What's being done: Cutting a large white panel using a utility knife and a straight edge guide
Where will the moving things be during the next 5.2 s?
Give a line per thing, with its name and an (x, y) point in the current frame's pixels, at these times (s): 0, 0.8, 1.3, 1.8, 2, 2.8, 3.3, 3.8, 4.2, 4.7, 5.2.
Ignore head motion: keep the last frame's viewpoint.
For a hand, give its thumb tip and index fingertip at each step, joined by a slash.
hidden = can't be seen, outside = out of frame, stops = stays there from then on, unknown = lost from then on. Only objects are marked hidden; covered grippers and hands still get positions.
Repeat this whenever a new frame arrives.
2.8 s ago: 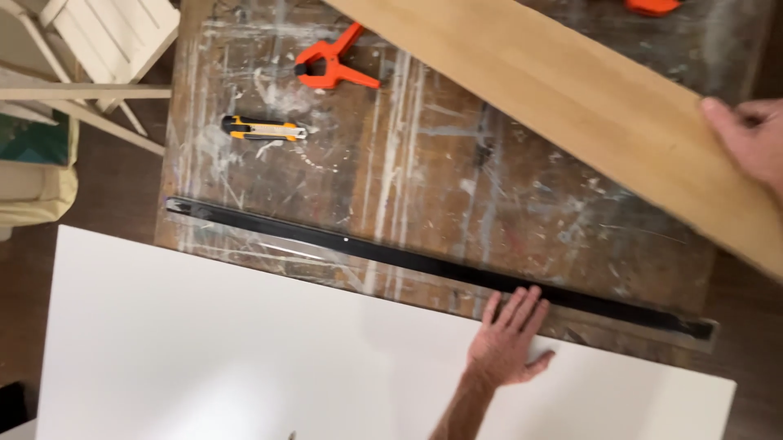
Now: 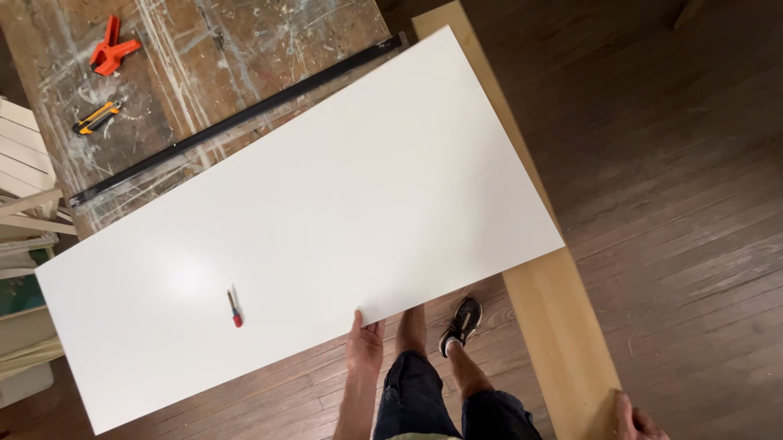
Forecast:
large white panel: (312, 232) (313, 233) (313, 233) (313, 233) (313, 233) (313, 233) (319, 221) (334, 205) (329, 198) (324, 191) (340, 195)
light wooden plank: hidden (535, 278) (537, 283) (535, 288) (535, 294) (508, 269) (495, 300) (458, 288) (448, 288) (447, 288) (465, 301)
left hand: (357, 310)/(362, 304) (536, 305)/(528, 299) (540, 307)/(530, 300) (535, 311)/(528, 304) (532, 312)/(526, 307) (305, 240)/(265, 225) (344, 205)/(299, 178) (373, 181)/(329, 151) (380, 173)/(340, 140) (231, 307)/(204, 328) (272, 319)/(238, 324)

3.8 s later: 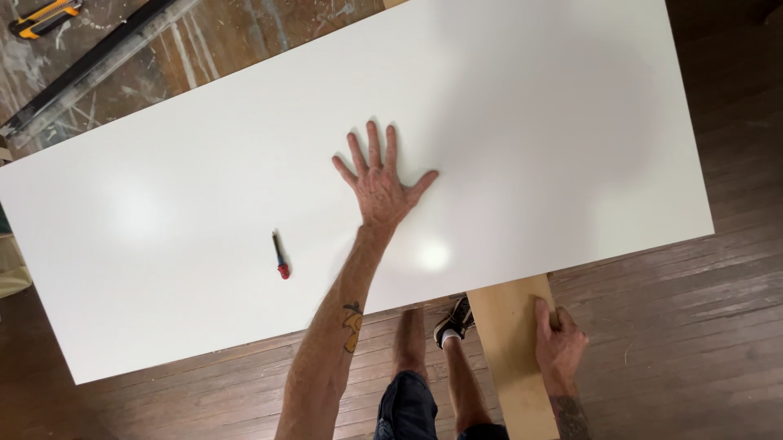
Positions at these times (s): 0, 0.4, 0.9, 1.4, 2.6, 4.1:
large white panel: (361, 183) (361, 177) (365, 173) (382, 180) (375, 172) (375, 172)
light wooden plank: (511, 312) (500, 311) (505, 314) (525, 332) (529, 311) (523, 309)
left hand: (437, 173)/(389, 127) (446, 165)/(404, 114) (235, 300)/(199, 322) (283, 318)/(240, 317) (478, 329)/(492, 269) (484, 234)/(466, 180)
right hand: (540, 305)/(550, 337) (531, 283)/(541, 317) (537, 275)/(552, 306) (562, 303)/(572, 338) (551, 303)/(568, 298) (615, 334)/(564, 316)

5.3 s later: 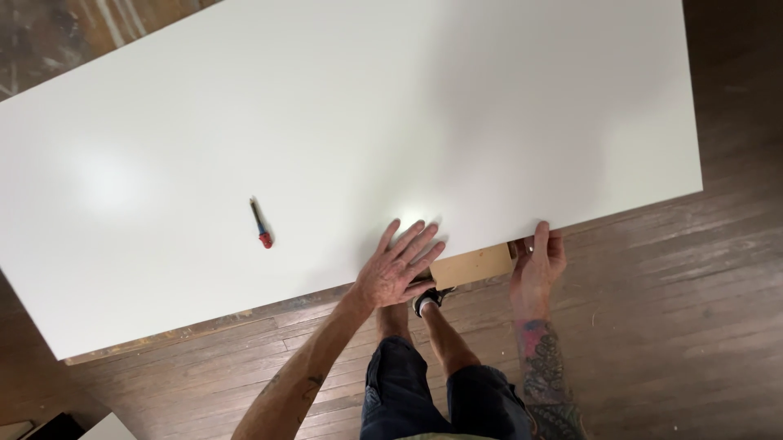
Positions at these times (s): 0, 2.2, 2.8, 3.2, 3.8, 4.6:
light wooden plank: (471, 265) (452, 268) stops
long black straight edge: hidden outside (407, 91) (438, 85) (448, 107) (454, 97)
left hand: (439, 286)/(447, 243) outside (369, 74)/(414, 58) (433, 96)/(409, 42) (442, 100)/(416, 51) (439, 91)/(415, 46)
right hand: (543, 227)/(545, 220) (514, 132)/(623, 65) (500, 319)/(515, 301) (466, 303)/(487, 271) (477, 287)/(489, 268) (482, 281)/(493, 269)

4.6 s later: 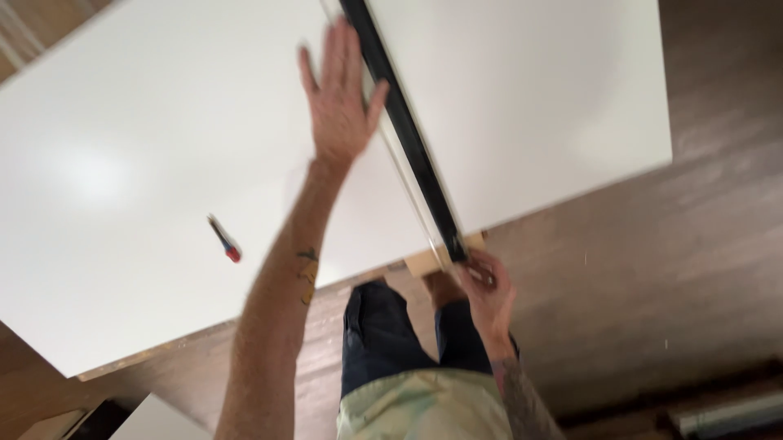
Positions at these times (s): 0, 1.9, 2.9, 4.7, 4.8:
long black straight edge: (394, 104) (389, 64) stops
orange spring clamp: hidden outside (431, 351) (258, 194) (258, 194)
left hand: (388, 77)/(353, 29) outside (443, 356)/(431, 333) unknown
right hand: (460, 269)/(471, 253) outside (408, 377)/(411, 342) (319, 217)/(308, 211) (275, 205)/(265, 193)

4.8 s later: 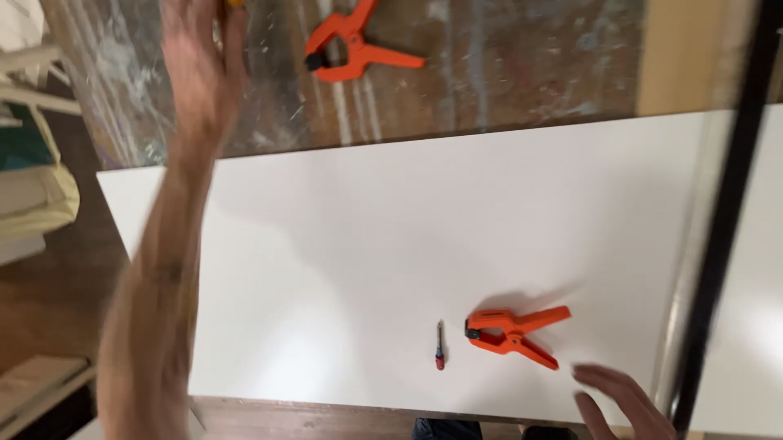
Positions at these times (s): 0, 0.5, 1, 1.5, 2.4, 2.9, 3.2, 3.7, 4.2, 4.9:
long black straight edge: (728, 202) (728, 202) (728, 202) (656, 338) (650, 339) (649, 337) (652, 337) (663, 334) (659, 291) (659, 340)
yellow and black utility knife: hidden (725, 430) outside outside outside outside outside outside outside outside
right hand: (577, 385)/(570, 369) (643, 418)/(637, 386) outside outside outside outside outside outside outside outside

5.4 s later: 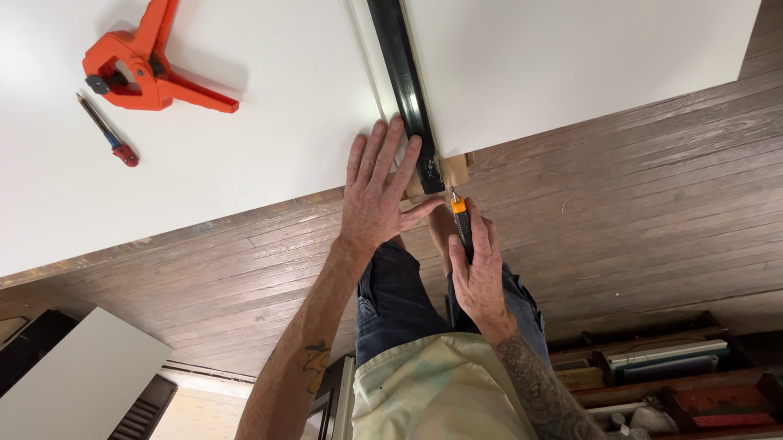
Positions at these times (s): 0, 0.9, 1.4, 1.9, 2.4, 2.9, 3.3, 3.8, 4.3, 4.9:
long black straight edge: (403, 73) (401, 63) (401, 64) (400, 66) (400, 65) (400, 64) outside stops
orange spring clamp: (147, 68) (147, 68) (147, 68) (147, 68) (147, 68) (147, 68) (147, 68) (147, 68) (414, 214) (457, 337)
yellow and black utility knife: (462, 224) (461, 225) (460, 224) (461, 225) (460, 224) (460, 223) (474, 188) (271, 22) stops
left hand: (451, 196)/(422, 138) (451, 196)/(423, 137) (451, 197)/(423, 138) (452, 198)/(423, 139) (452, 198)/(423, 139) (450, 198)/(424, 139) (428, 188)/(419, 138) (435, 194)/(429, 140) (408, 179)/(415, 142) (415, 170)/(424, 144)
right hand: (455, 238)/(469, 203) (453, 239)/(469, 204) (453, 238)/(467, 203) (451, 239)/(466, 203) (451, 238)/(467, 203) (451, 237)/(466, 203) (443, 210)/(470, 165) (194, 141)/(127, 28) (383, 259)/(390, 169) (466, 350)/(483, 328)

